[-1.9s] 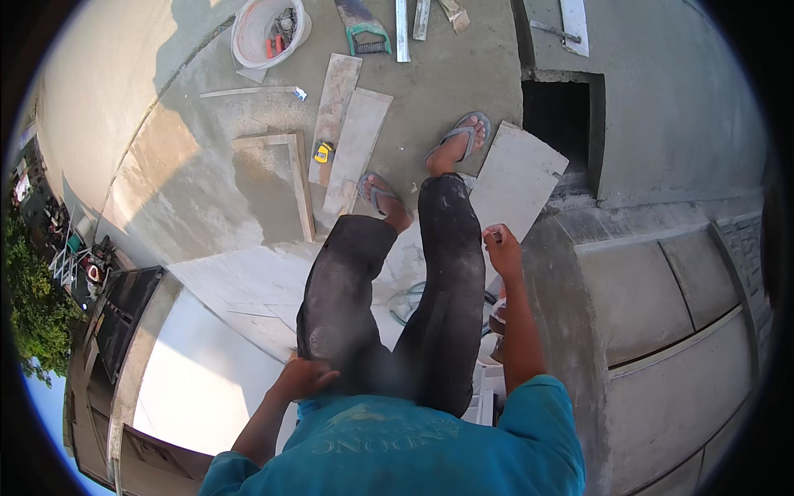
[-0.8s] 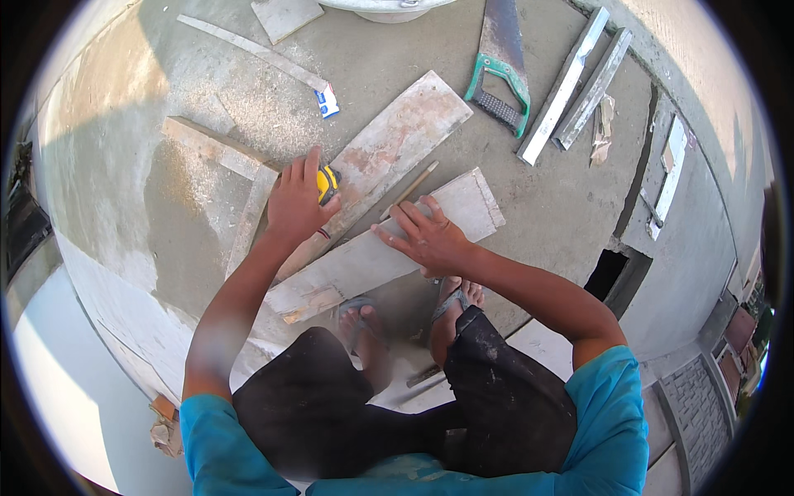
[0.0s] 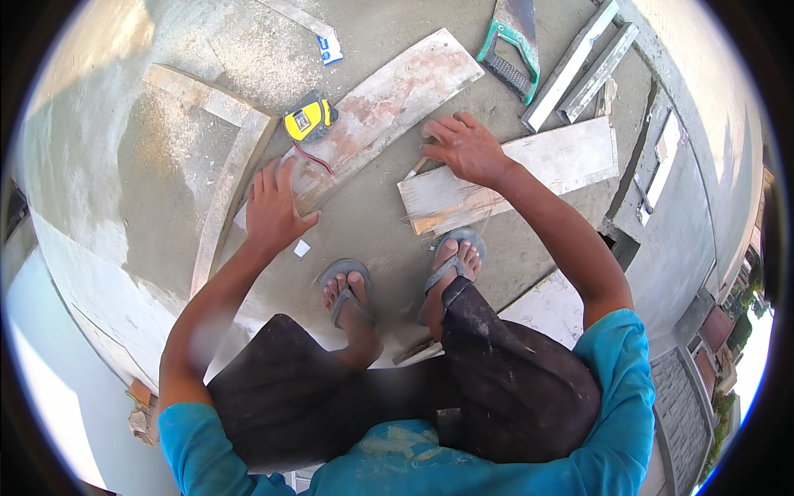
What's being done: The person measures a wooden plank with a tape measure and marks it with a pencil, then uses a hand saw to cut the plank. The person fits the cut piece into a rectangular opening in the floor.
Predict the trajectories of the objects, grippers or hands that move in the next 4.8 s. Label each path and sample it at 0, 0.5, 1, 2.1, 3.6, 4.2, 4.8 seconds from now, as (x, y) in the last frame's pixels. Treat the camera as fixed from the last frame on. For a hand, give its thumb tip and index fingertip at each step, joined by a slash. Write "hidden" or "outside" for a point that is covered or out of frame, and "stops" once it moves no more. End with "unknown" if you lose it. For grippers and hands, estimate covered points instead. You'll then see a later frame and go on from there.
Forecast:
yellow tape measure: (309, 119) (302, 129) (386, 222) (476, 44) (440, 44) (428, 29) (434, 33)
reddish stained wooden plank: (366, 118) (354, 136) (322, 174) stops
wooden pencil: (421, 162) (285, 132) (381, 207) (451, 39) (420, 48) (413, 29) (420, 33)
left hand: (315, 217)/(294, 162) (307, 227)/(273, 183) (330, 198)/(382, 180) (250, 229)/(239, 221) (234, 250)/(233, 248) (231, 260)/(230, 258) (230, 255)/(228, 251)
right hand: (442, 155)/(429, 152) (315, 149)/(304, 115) (368, 277)/(375, 209) (481, 59)/(458, 34) (436, 53)/(451, 44) (425, 37)/(427, 26) (433, 43)/(439, 31)

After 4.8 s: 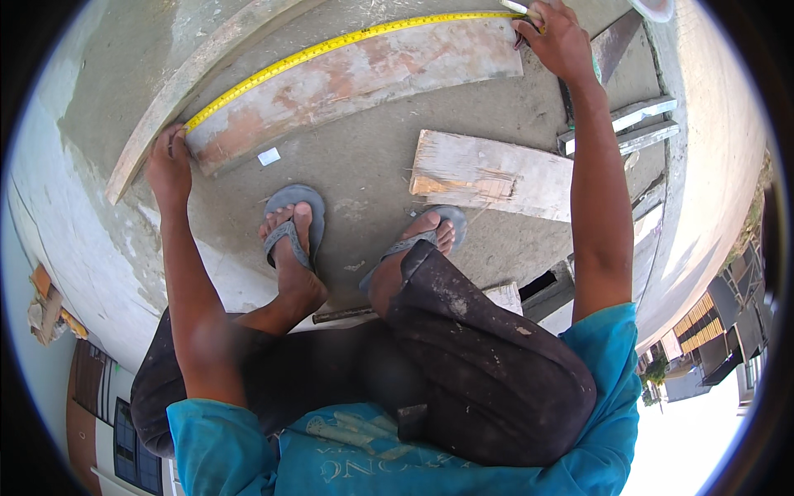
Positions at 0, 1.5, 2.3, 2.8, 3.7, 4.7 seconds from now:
wooden pencil: (522, 10) (463, 89) (492, 119) hidden hidden (455, 31)
small white pencil cap: hidden (456, 82) (438, 111) stops
right hand: (527, 26)/(539, 21) (465, 99)/(471, 96) (457, 119)/(455, 111) (526, 25)/(520, 20) (540, 27)/(550, 0) (408, 33)/(410, 30)

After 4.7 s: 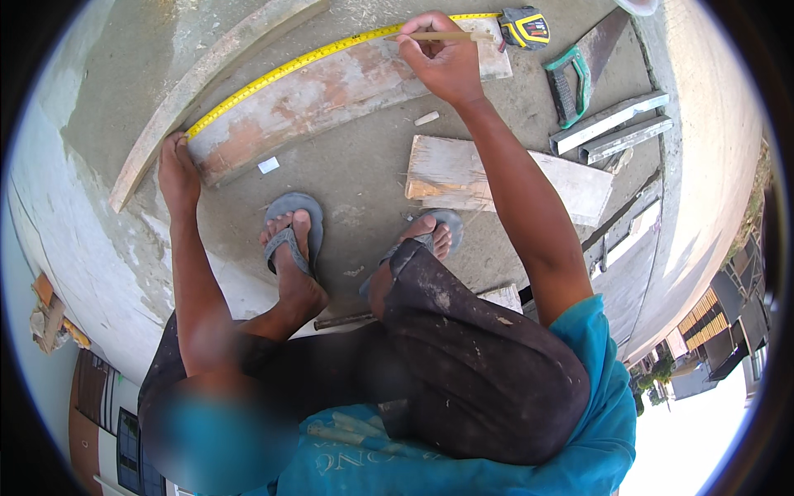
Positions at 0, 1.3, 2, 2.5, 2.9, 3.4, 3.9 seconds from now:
yellow tape measure: (525, 29) (525, 29) (525, 29) (541, 30) (600, 240) (441, 423) (472, 401)
wooden pencil: (444, 36) (431, 36) (464, 34) (534, 48) (582, 241) (433, 429) (467, 405)
left hand: (181, 141)/(181, 135) (181, 140)/(180, 133) (182, 142)/(180, 135) (161, 141)/(158, 137) outside (757, 185)/(757, 186) (562, 256)/(564, 253)
right hand: (399, 41)/(401, 37) (396, 35)/(403, 35) (440, 13)/(447, 7) (511, 21)/(521, 0) (585, 225)/(593, 227) (441, 420)/(444, 419) (479, 399)/(473, 399)

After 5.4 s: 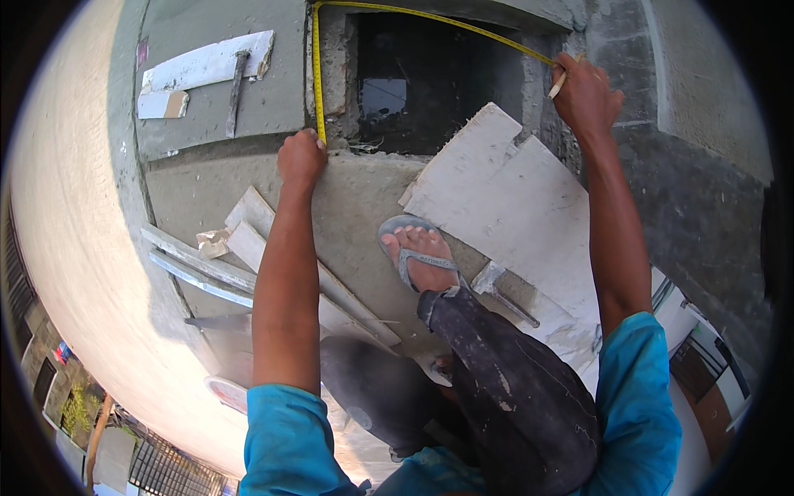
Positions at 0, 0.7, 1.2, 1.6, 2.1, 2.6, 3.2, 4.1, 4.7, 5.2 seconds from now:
yellow tape measure: (561, 67) (559, 66) (561, 68) (560, 66) (562, 82) (606, 103) (301, 273) (313, 374) (306, 369) (303, 365)
wooden pencil: (561, 81) (560, 79) (561, 80) (561, 78) (562, 92) (616, 113) (325, 254) (306, 358) (297, 355) (296, 351)
left hand: (320, 142)/(315, 141) (319, 143)/(313, 143) (312, 144)/(309, 144) (317, 143)/(310, 144) (324, 148)/(319, 149) (343, 248)/(335, 244) (343, 395)/(342, 397) (450, 398)/(450, 398) (446, 395)/(446, 393) (445, 392)/(445, 389)
right hand: (561, 73)/(561, 67) (560, 69)/(560, 62) (558, 67)/(559, 63) (557, 65)/(559, 62) (562, 86)/(564, 84) (601, 106)/(604, 102) (317, 258)/(312, 252) (312, 359)/(307, 360) (304, 357)/(302, 355) (302, 352)/(300, 352)

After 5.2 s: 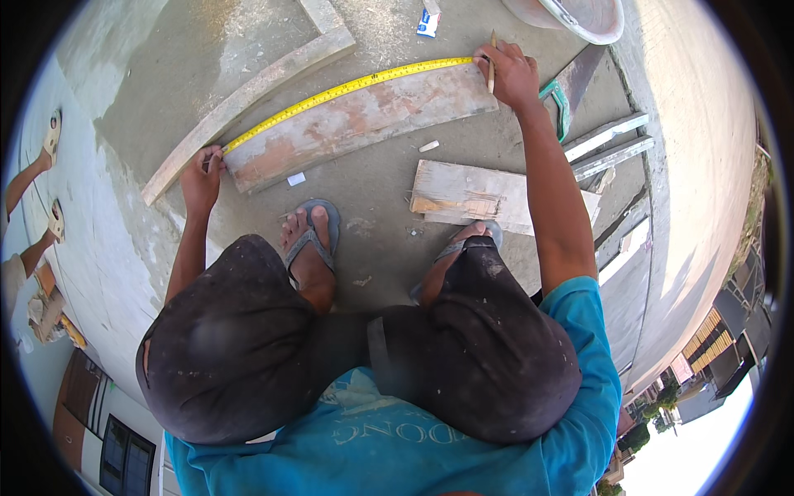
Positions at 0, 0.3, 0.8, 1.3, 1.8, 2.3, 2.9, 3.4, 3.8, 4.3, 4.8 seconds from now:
yellow tape measure: (485, 62) (484, 64) (503, 103) (502, 107) (502, 107) (502, 106) (504, 110) (502, 112) (503, 112) (523, 124) (523, 124)
wooden pencil: (491, 64) (490, 66) (511, 105) (510, 110) (508, 107) (509, 106) (510, 110) (508, 111) (506, 111) (478, 148) (447, 137)
left hand: (218, 153)/(218, 149) (219, 154)/(216, 148) (231, 187)/(229, 184) (235, 192)/(233, 189) (236, 196)/(234, 195) (239, 198)/(237, 196) (236, 190)/(235, 188) (234, 186)/(233, 183) stops
right hand: (480, 63)/(482, 59) (480, 64)/(481, 59) (496, 102)/(499, 98) (495, 107)/(499, 105) (496, 107)/(499, 106) (497, 105)/(498, 105) (496, 109)/(500, 107) (498, 112)/(500, 108) (498, 110)/(499, 102) (446, 138)/(435, 122) (423, 138)/(426, 133)

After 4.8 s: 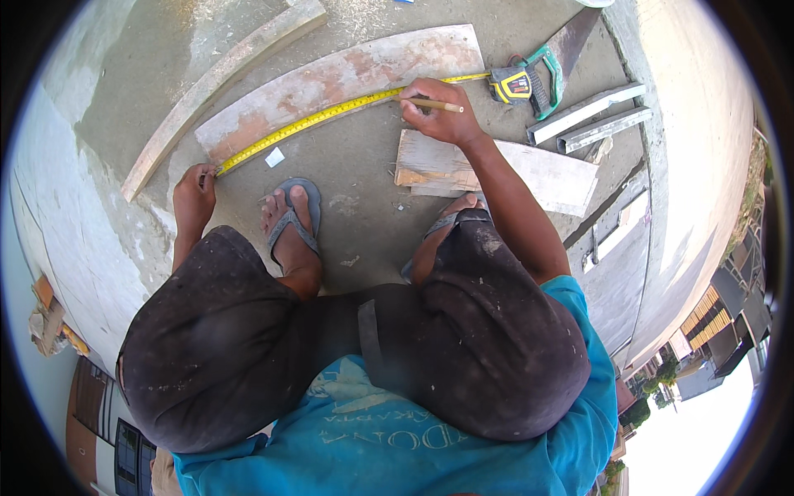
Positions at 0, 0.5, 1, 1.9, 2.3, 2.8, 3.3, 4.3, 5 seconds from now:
yellow tape measure: (510, 84) (510, 84) (510, 84) (510, 84) (495, 75) (500, 81) (406, 117) (504, 117) (504, 117)
reddish stained wooden plank: (340, 87) (340, 87) (340, 87) (340, 87) (340, 87) (340, 87) (340, 87) (354, 71) (377, 48)
wooden pencil: (432, 104) (428, 103) (426, 103) (494, 87) (502, 78) (510, 76) (404, 108) (530, 155) (511, 180)
left hand: (210, 172)/(209, 168) (209, 173)/(209, 167) (208, 173)/(209, 168) (208, 173)/(210, 166) (208, 172)/(209, 166) (201, 173)/(202, 168) (309, 136)/(316, 108) (303, 128)/(309, 67) (326, 108)/(328, 32)
right hand: (406, 106)/(408, 101) (403, 106)/(406, 101) (403, 106)/(406, 102) (471, 80)/(467, 68) (477, 76)/(485, 58) (489, 97)/(496, 59) (395, 141)/(397, 85) (502, 148)/(537, 131) (487, 171)/(515, 154)

